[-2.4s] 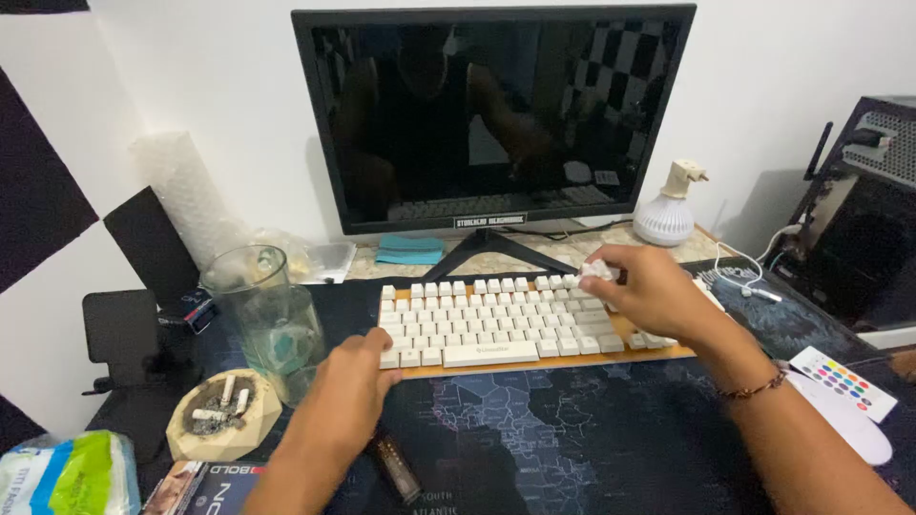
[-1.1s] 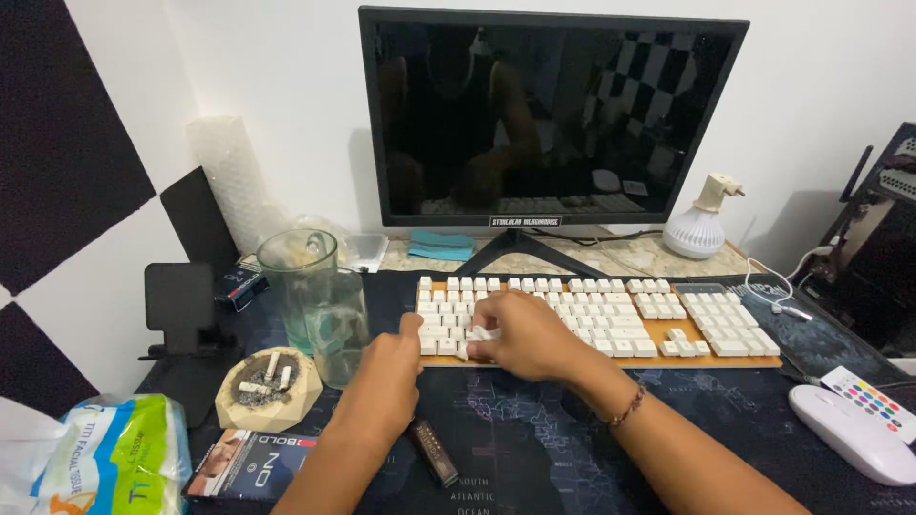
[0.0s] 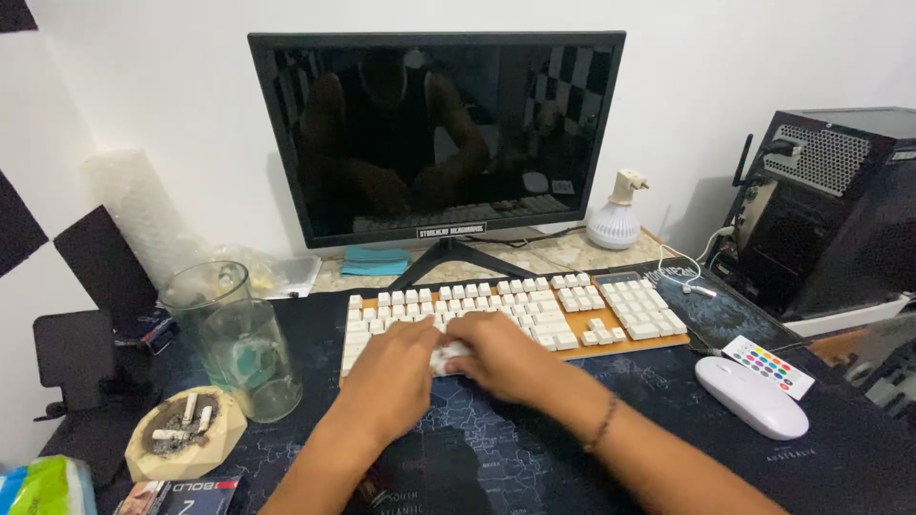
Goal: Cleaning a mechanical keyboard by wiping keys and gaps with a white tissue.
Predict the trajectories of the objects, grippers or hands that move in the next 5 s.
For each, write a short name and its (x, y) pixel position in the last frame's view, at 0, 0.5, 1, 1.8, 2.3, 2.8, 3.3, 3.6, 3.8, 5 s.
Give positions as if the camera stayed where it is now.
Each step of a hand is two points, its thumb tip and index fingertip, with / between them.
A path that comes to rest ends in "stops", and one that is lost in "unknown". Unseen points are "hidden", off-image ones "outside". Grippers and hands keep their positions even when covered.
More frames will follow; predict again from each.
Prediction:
white tissue: (448, 355) (552, 291) (521, 275) (491, 291) (482, 282) (474, 290) (474, 289) (475, 291) (483, 271) (465, 302)
left hand: (420, 368)/(434, 342) (442, 384)/(466, 340) (471, 332)/(465, 306) (475, 334)/(464, 313) (465, 332)/(446, 321) (465, 331)/(446, 315) (466, 334)/(447, 323) (467, 334)/(447, 320) (466, 335)/(447, 322) (459, 297)/(450, 286)
right hand: (449, 368)/(445, 349) (537, 307)/(547, 295) (511, 290)/(513, 280) (489, 296)/(484, 287) (478, 293)/(486, 278) (477, 303)/(481, 292) (474, 300)/(486, 296) (475, 301)/(488, 297) (474, 283)/(484, 282) (474, 292)/(473, 292)

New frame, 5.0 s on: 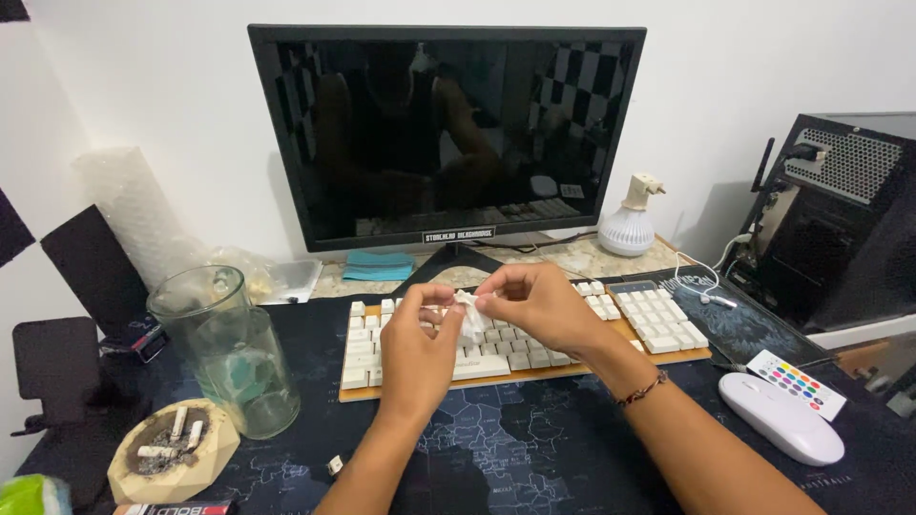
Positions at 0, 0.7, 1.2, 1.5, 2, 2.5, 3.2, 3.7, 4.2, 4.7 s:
white tissue: (469, 315) (458, 310) (465, 307) (474, 311) (464, 318) (480, 309) (463, 311) (468, 301) (462, 315) (447, 308)
left hand: (463, 309)/(453, 296) (453, 305)/(452, 303) (448, 299)/(458, 303) (473, 310)/(475, 314) (479, 316)/(482, 317) (466, 306)/(478, 321) (454, 305)/(460, 331) (461, 307)/(469, 310) (471, 313)/(469, 317) (467, 301)/(445, 301)
right hand: (479, 304)/(478, 304) (475, 311)/(473, 310) (479, 303)/(485, 320) (485, 290)/(483, 312) (489, 307)/(488, 312) (472, 336)/(463, 295) (482, 314)/(475, 307) (480, 297)/(485, 296) (479, 314)/(480, 318) (477, 311)/(480, 315)

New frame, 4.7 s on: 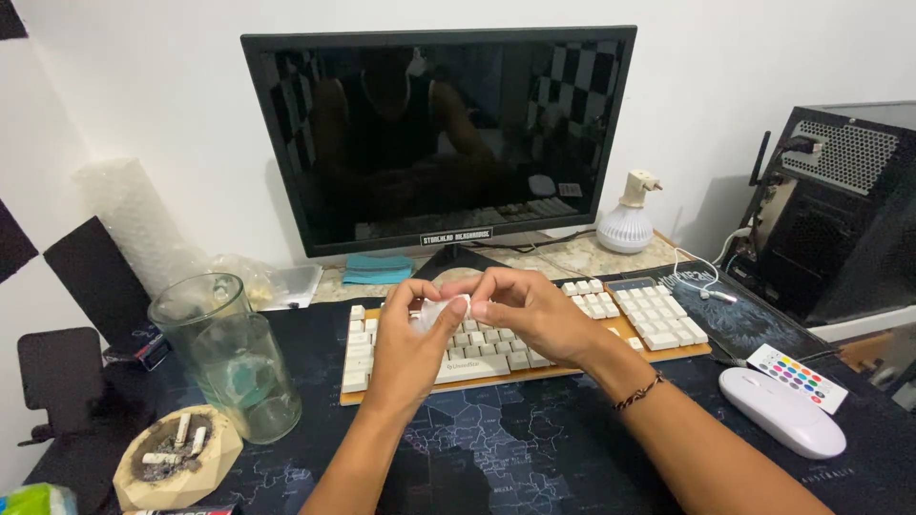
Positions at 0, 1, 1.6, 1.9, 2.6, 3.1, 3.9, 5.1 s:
white tissue: (444, 310) (475, 352) (496, 340) (481, 340) (519, 346) (513, 353) (519, 355) (507, 343)
left hand: (464, 303)/(443, 303) (463, 311)/(468, 317) (461, 306)/(464, 316) (450, 299)/(453, 305) (461, 343)/(452, 327) stops
right hand: (474, 312)/(477, 316) (466, 314)/(463, 307) (472, 309)/(473, 319) (467, 302)/(463, 311) (495, 315)/(504, 313) (486, 320)/(502, 317) (495, 317)/(503, 317) (480, 313)/(486, 308)

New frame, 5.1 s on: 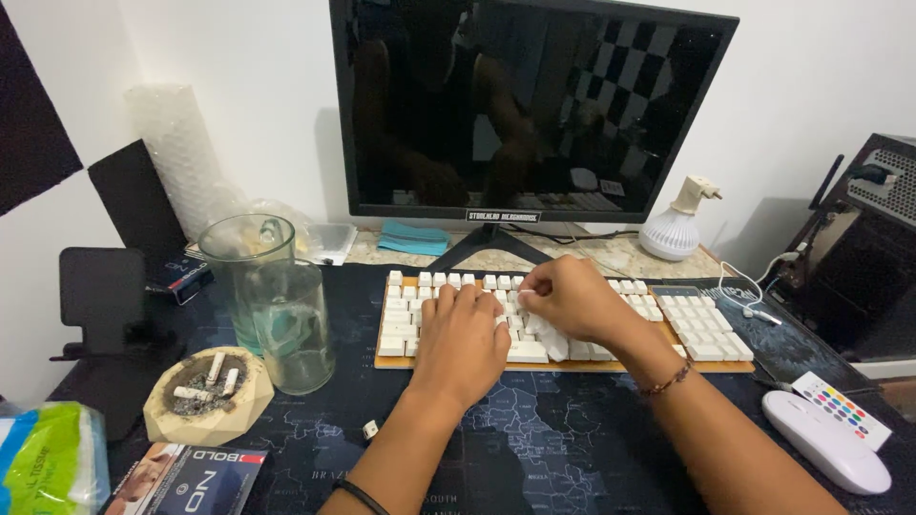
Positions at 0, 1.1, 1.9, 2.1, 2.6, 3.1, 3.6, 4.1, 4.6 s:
white tissue: (547, 332) (526, 305) (523, 299) (525, 302) (539, 287) (570, 291) (555, 302) (552, 312) (547, 302)
left hand: (503, 328)/(494, 313) (504, 328)/(496, 315) (505, 327)/(496, 314) (504, 328)/(495, 315) (504, 328)/(496, 315) (552, 359)/(534, 316) (561, 371)/(546, 318) stops
right hand: (523, 297)/(529, 293) (523, 309)/(521, 305) (521, 305)/(519, 299) (522, 307)/(519, 302) (541, 288)/(537, 284) (573, 296)/(571, 287) (556, 306)/(550, 303) (558, 313)/(550, 310) (554, 309)/(547, 302)

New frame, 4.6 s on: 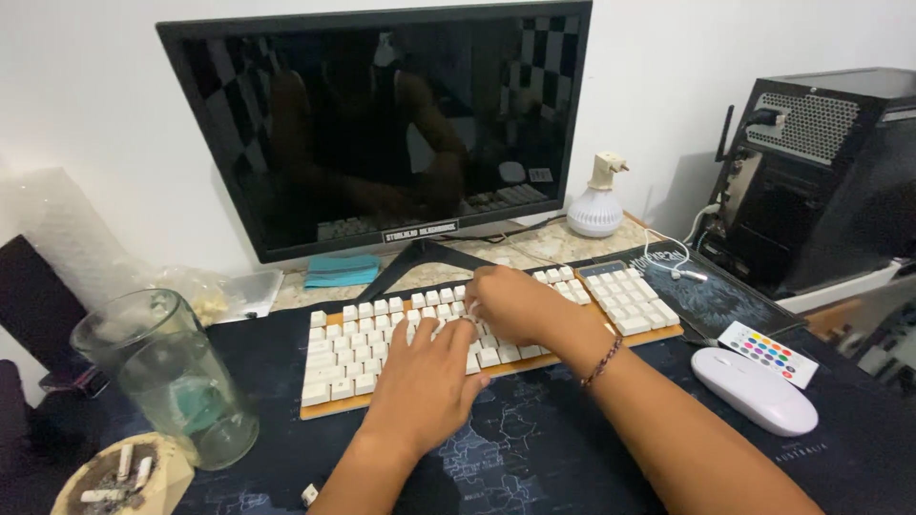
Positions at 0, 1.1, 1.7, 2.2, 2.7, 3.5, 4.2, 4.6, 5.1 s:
white tissue: (471, 309) (505, 290) (489, 304) (490, 308) (488, 309) (517, 285) (507, 305) stops
left hand: (487, 378)/(465, 334) (485, 379)/(464, 326) (484, 372)/(480, 325) (483, 377)/(476, 324) (485, 379)/(480, 330) (486, 379)/(475, 322) (492, 382)/(489, 320) stops
right hand: (478, 314)/(472, 309) (504, 292)/(503, 288) (494, 309)/(488, 306) (495, 312)/(486, 308) (494, 315)/(494, 314) (516, 290)/(515, 281) (512, 312)/(504, 312) stops

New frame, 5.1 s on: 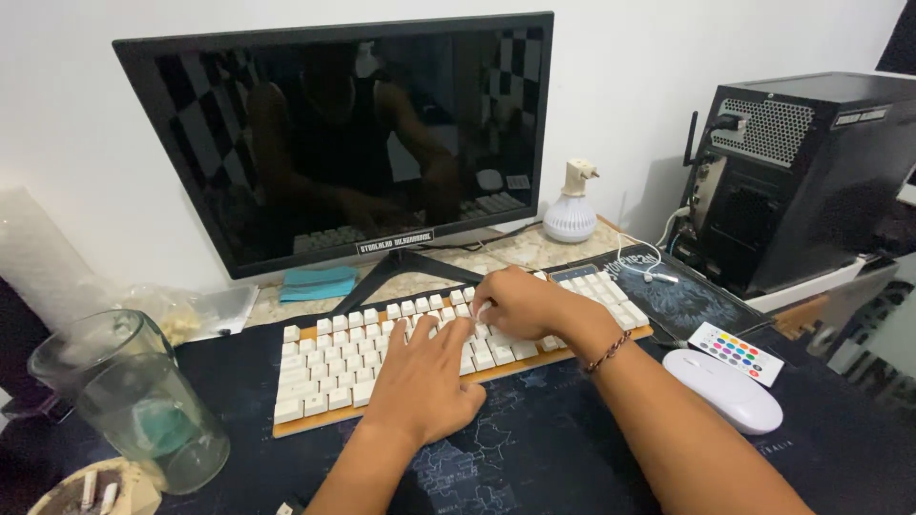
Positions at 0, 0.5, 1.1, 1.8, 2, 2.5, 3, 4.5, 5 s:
white tissue: (482, 312) (478, 307) (483, 314) (496, 261) (492, 261) (407, 324) (392, 334) (391, 317) (405, 303)
left hand: (469, 385)/(465, 324) (468, 386)/(467, 326) (471, 387)/(468, 326) (460, 372)/(443, 294) (391, 353)/(383, 302) (357, 382)/(367, 335) (369, 380)/(362, 326) (368, 385)/(369, 345) (348, 375)/(347, 346)
right hand: (485, 317)/(479, 317) (484, 312)/(478, 309) (488, 316)/(482, 313) (491, 263)/(493, 255) (484, 267)/(489, 262) (408, 328)/(408, 320) (402, 338)/(397, 331) (388, 319)/(396, 315) (400, 306)/(406, 301)

